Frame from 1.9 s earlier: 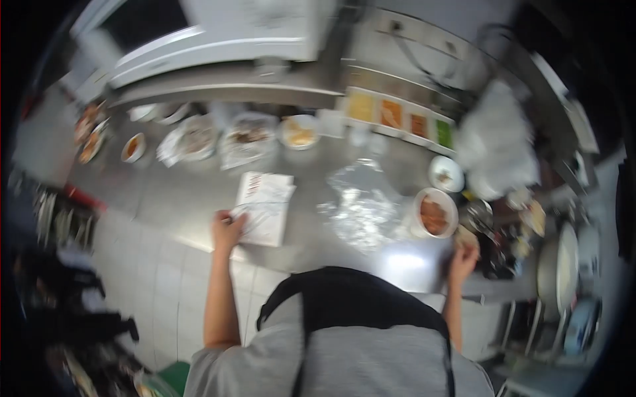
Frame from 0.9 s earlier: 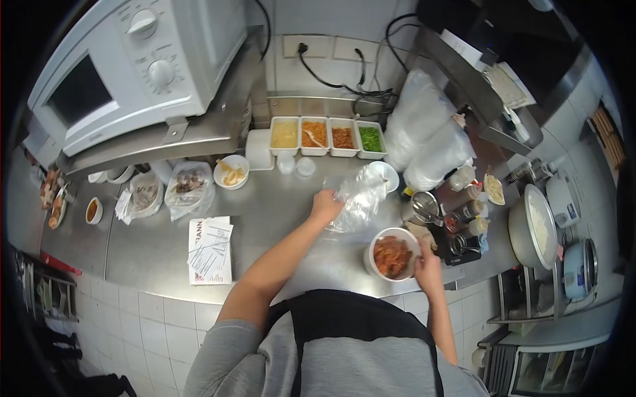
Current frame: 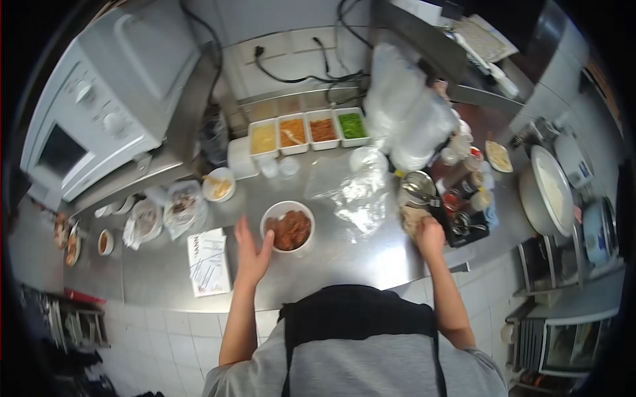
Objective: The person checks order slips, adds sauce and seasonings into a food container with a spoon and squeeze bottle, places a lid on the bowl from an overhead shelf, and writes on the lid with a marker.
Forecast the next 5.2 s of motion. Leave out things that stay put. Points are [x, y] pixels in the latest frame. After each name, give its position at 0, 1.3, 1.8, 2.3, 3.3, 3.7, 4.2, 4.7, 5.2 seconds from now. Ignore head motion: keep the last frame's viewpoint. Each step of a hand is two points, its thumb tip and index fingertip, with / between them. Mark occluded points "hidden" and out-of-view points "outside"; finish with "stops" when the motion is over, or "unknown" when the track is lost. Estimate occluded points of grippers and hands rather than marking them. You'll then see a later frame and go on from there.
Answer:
white paper bowl of meat: [288, 227] [425, 236] [429, 239] [422, 243] [364, 236] [426, 243] [430, 243] [427, 245] [424, 244]
crumpled brown napkin: [414, 220] [428, 212] stops
metal spoon: hidden [476, 203] [465, 232] [475, 209] [470, 222] [476, 226] [475, 226] [467, 219] [475, 221]
left hand: [270, 235]/[246, 217] [407, 234]/[409, 236] [411, 225]/[408, 224] [409, 224]/[404, 226] [343, 221]/[338, 227] [411, 225]/[405, 229] [417, 224]/[410, 229] [414, 225]/[406, 230] [411, 227]/[403, 231]
right hand: [419, 224]/[423, 225] [489, 206]/[489, 203] [487, 237]/[487, 233] [490, 213]/[488, 214] [476, 223]/[478, 223] [488, 223]/[483, 226] [493, 222]/[485, 226] [468, 221]/[469, 220] [485, 212]/[485, 216]

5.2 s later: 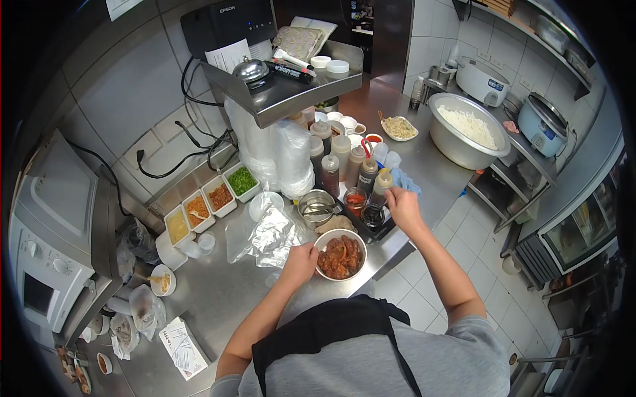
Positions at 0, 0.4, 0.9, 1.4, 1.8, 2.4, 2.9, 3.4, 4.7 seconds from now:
white paper bowl of meat: [339, 255] [337, 254] [338, 255] [338, 255] [338, 254] [342, 253] [342, 251] [341, 250] [212, 304]
metal spoon: [381, 206] [371, 211] [371, 210] [382, 204] [378, 210] [388, 206] [358, 231] [357, 234] hidden
squeeze bottle of dark sauce: [330, 175] [330, 175] [330, 175] [330, 175] [330, 175] [330, 175] [330, 175] [330, 175] [334, 162]
left hand: [316, 247]/[314, 254] [314, 247]/[313, 254] [316, 248]/[314, 255] [314, 249]/[312, 254] [315, 248]/[313, 254] [319, 244]/[317, 252] [319, 244]/[319, 252] [315, 243]/[314, 249] [168, 358]/[162, 355]
right hand: [386, 192]/[389, 196] [376, 212]/[378, 210] [376, 211]/[378, 210] [388, 190]/[390, 193] [381, 205]/[383, 204] [406, 192]/[400, 200] [377, 212]/[371, 220] [380, 226]/[376, 228] [320, 172]/[332, 156]

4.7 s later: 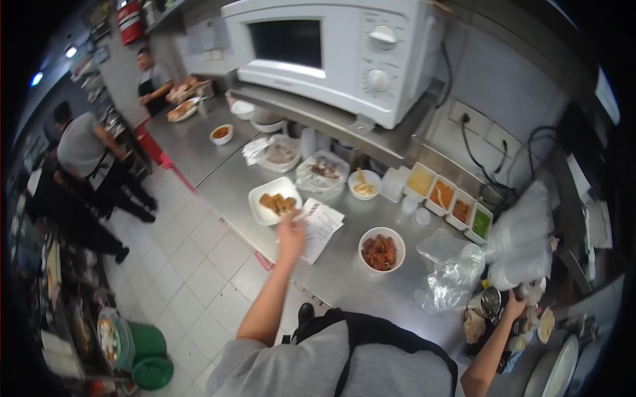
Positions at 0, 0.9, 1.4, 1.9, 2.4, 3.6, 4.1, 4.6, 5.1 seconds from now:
squeeze bottle of dark sauce: [519, 295] [422, 258] [436, 260] [528, 300] [515, 309] stops
white square dish of fried food: [275, 201] [276, 201] [274, 201] [264, 194] [357, 242] [538, 382] [508, 394] [520, 377] [531, 364]
left hand: [300, 222]/[298, 213] [259, 207]/[255, 196] [256, 209]/[264, 219] [250, 210]/[245, 209] [324, 238]/[326, 241] [468, 301]/[463, 308] [454, 287]/[448, 290] [449, 286]/[446, 281] [454, 289]/[451, 287]
right hand: [511, 289]/[522, 291] [426, 268]/[424, 249] [432, 275]/[443, 252] [522, 308]/[537, 295] [507, 310]/[525, 309] outside/[525, 390] [499, 396]/[501, 393] [508, 380]/[506, 382] [519, 366]/[519, 373]

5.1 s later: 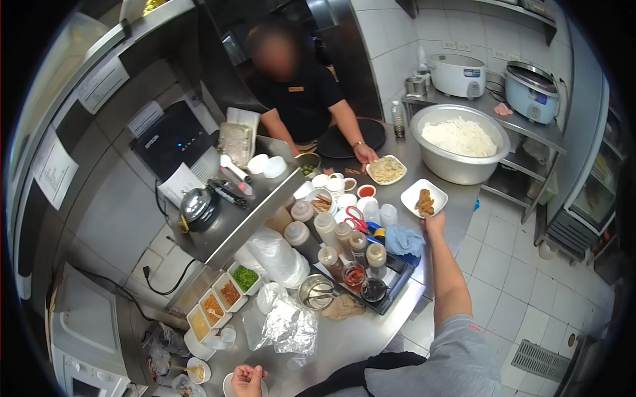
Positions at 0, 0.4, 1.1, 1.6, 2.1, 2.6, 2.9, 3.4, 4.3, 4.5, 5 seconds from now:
white printed order slip: [145, 117] [145, 117] [145, 117] [145, 117] [146, 119] [123, 183] [250, 355] [286, 388] [273, 382] [278, 379] [213, 349]
white printed order slip: hidden hidden hidden hidden hidden hidden hidden hidden hidden [288, 393] [287, 357]
left hand: [259, 368]/[255, 372] [259, 368]/[255, 371] [271, 378]/[281, 385] [169, 352]/[167, 345] [132, 128]/[130, 131] [118, 217]/[125, 203] [232, 359]/[235, 346] [259, 395]/[279, 379] [284, 392]/[242, 357] [280, 392]/[252, 363] [222, 366]/[223, 356]
right hand: [425, 213]/[434, 210] [432, 216]/[436, 215] [408, 267]/[407, 264] [340, 352]/[335, 353] [342, 349]/[339, 349] [342, 350]/[340, 349] [322, 360]/[317, 357] [289, 388]/[280, 380] [286, 385]/[282, 376] [288, 380]/[284, 375] [293, 371]/[290, 363]

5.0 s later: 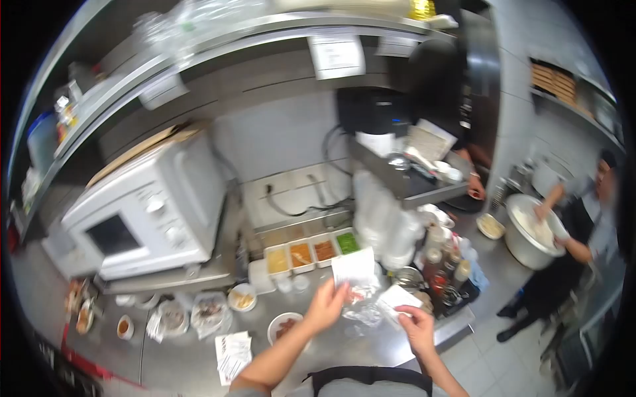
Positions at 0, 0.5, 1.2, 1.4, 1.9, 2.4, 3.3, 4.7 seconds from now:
white printed order slip: [353, 268] [197, 82] [228, 61] [229, 59] [240, 61] [240, 61] hidden hidden
white printed order slip: [399, 303] [400, 318] [403, 324] [402, 320] [406, 294] [376, 288] [345, 335] hidden
left hand: [348, 287]/[351, 279] [195, 89]/[179, 73] [226, 75]/[216, 58] [227, 63]/[207, 49] [379, 286]/[399, 291] [368, 275]/[379, 276] [332, 329]/[340, 324] unknown
right hand: [397, 317]/[397, 309] [406, 320]/[402, 319] [409, 324]/[404, 324] [406, 324]/[404, 321] [412, 312]/[411, 297] [406, 308]/[406, 302] [413, 305]/[415, 310] outside

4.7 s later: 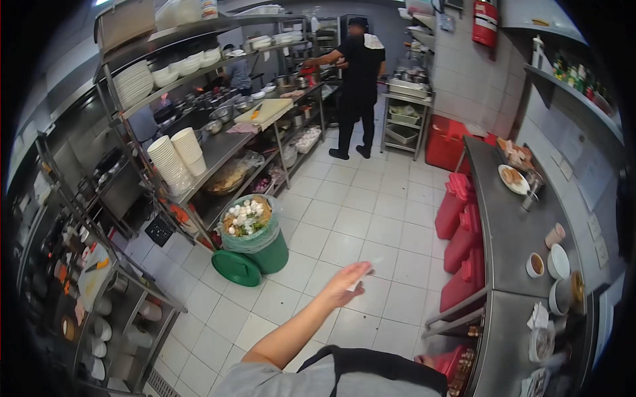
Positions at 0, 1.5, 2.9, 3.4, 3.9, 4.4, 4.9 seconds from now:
white printed order slip: [365, 272] [284, 92] hidden hidden hidden hidden hidden
left hand: [365, 265]/[370, 264] [282, 94]/[280, 89] [266, 64]/[264, 62] [357, 144]/[363, 147] [386, 202]/[387, 205] [439, 288]/[440, 292] [400, 376]/[400, 380]
right hand: [415, 359]/[415, 360] [341, 159]/[343, 164] [332, 160]/[333, 167] [338, 193]/[336, 198] [315, 239]/[318, 239] [318, 286]/[324, 284] outside

